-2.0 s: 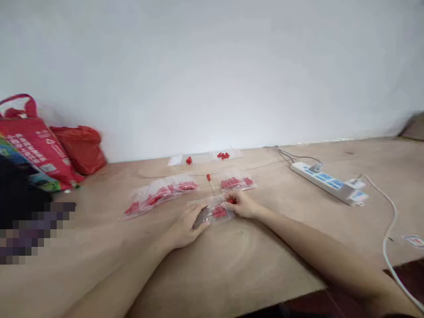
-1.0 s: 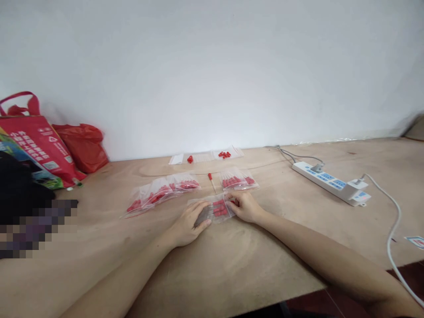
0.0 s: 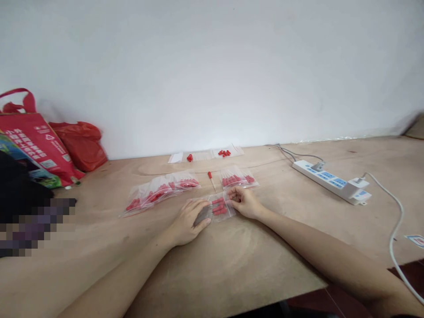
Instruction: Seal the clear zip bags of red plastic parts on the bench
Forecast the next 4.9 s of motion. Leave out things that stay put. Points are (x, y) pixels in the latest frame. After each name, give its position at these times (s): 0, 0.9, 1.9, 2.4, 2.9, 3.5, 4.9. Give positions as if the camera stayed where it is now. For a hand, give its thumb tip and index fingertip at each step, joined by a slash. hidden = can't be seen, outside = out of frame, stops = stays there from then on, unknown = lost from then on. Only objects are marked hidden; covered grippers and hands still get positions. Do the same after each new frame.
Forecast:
clear zip bag of red parts: (217, 208) (218, 208) (218, 208) (217, 209) (217, 209) (218, 211) (229, 212)
clear zip bag of red parts: (231, 179) (231, 179) (231, 179) (231, 179) (231, 179) (231, 179) (244, 179)
clear zip bag of red parts: (247, 178) (247, 178) (247, 178) (247, 178) (247, 178) (247, 178) (263, 179)
red-capped needle part: (211, 178) (211, 178) (245, 178) (235, 190) (225, 199) hidden hidden
left hand: (209, 219)/(213, 206) (209, 220)/(212, 206) (209, 221)/(212, 205) (209, 221)/(212, 204) (209, 221)/(212, 202) (209, 221)/(213, 202) (222, 221)/(231, 209)
right hand: (227, 202)/(228, 196) (216, 183)/(217, 179) (239, 182)/(249, 172) (232, 187)/(240, 186) (222, 199)/(224, 198) (228, 209)/(222, 202) (250, 186)/(240, 183)

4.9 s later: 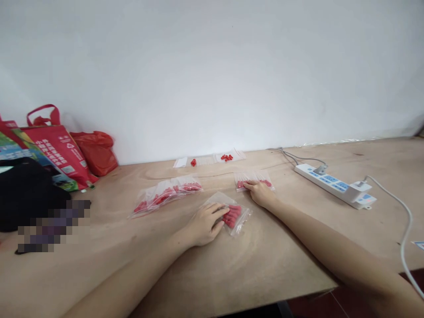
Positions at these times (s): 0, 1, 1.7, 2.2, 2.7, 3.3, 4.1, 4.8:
clear zip bag of red parts: (229, 215) (221, 184) (217, 187) (218, 187) (218, 187) (217, 188) (220, 185) (225, 181)
left hand: (222, 223)/(231, 212) (213, 196)/(217, 192) (209, 195)/(212, 195) (210, 195)/(211, 196) (220, 197)/(223, 196) (221, 198)/(221, 199) (212, 192)/(208, 193) (221, 189)/(226, 184)
right hand: (251, 190)/(242, 186) (229, 193)/(222, 192) (229, 196)/(226, 194) (229, 194)/(229, 196) (226, 196)/(228, 198) (226, 196)/(225, 198) (234, 188)/(232, 192) (250, 192)/(247, 185)

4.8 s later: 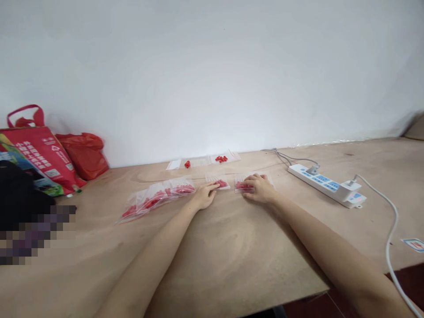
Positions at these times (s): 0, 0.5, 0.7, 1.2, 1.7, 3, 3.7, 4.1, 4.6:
clear zip bag of red parts: (245, 185) (238, 193) (222, 207) (212, 206) (212, 206) (214, 204) (243, 198) (236, 178) (234, 183)
left hand: (214, 191)/(220, 186) (225, 211)/(228, 200) (219, 220)/(223, 217) (204, 216)/(206, 215) (201, 216)/(203, 217) (201, 212)/(202, 212) (208, 215)/(210, 208) stops
right hand: (244, 194)/(241, 187) (236, 203)/(236, 207) (225, 219)/(222, 222) (228, 212)/(229, 213) (230, 210)/(233, 214) (232, 208)/(231, 213) (249, 201)/(242, 200) (239, 176)/(235, 175) (259, 194)/(258, 183)

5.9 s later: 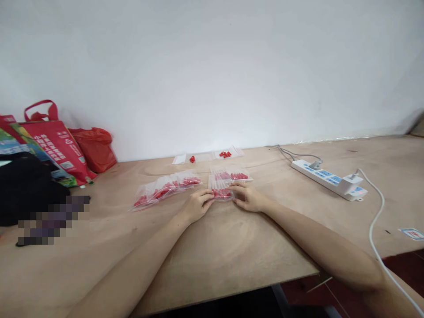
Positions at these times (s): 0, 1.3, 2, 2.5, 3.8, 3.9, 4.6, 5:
left hand: (213, 200)/(217, 198) (220, 198)/(221, 194) (220, 196)/(222, 196) (221, 195)/(222, 194) (211, 195)/(215, 193) (211, 195)/(214, 193) (214, 197)/(219, 197) (210, 195)/(215, 195)
right hand: (236, 200)/(226, 191) (229, 191)/(227, 192) (228, 192)/(227, 194) (227, 192)/(225, 193) (232, 191)/(231, 193) (232, 191)/(231, 193) (227, 192)/(224, 194) (235, 188)/(237, 190)

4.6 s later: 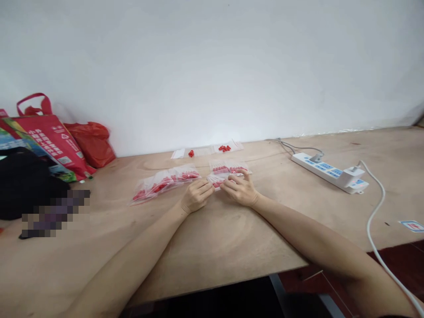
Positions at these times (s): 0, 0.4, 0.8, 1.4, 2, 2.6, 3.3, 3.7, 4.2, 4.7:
clear zip bag of red parts: (218, 181) (218, 181) (221, 184) (249, 168) stops
clear zip bag of red parts: (189, 174) (189, 174) (189, 174) (189, 175) (209, 186) stops
left hand: (211, 191)/(216, 191) (207, 190)/(213, 190) (207, 193)/(211, 186) (188, 180)/(193, 175) (211, 192)/(216, 189) (201, 202)/(205, 197) (199, 197)/(201, 197) (211, 201)/(212, 192) (211, 198)/(213, 198) (200, 193)/(203, 191)
right hand: (225, 187)/(221, 188) (233, 182)/(234, 185) (233, 185)/(222, 180) (259, 172)/(251, 167) (225, 199)/(220, 189) (223, 195)/(223, 197) (227, 191)/(224, 194) (221, 194)/(223, 195) (218, 195)/(218, 197) (223, 192)/(222, 196)

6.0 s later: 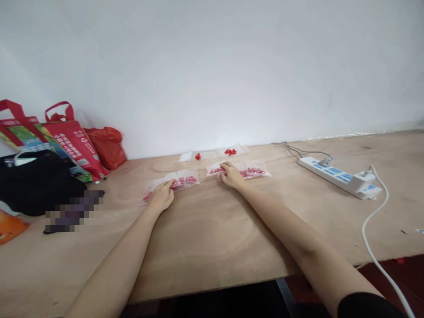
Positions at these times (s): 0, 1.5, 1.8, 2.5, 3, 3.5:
clear zip bag of red parts: (167, 184) (222, 187) stops
left hand: (171, 189)/(174, 180) (215, 193)/(220, 185) (214, 194)/(218, 192) (213, 193)/(215, 191) (222, 199)/(226, 198) (216, 194)/(217, 193)
right hand: (224, 174)/(219, 166) (233, 191)/(227, 189) (236, 191)/(233, 193) (237, 192)/(234, 195) (229, 198)/(229, 199) (234, 194)/(234, 196)

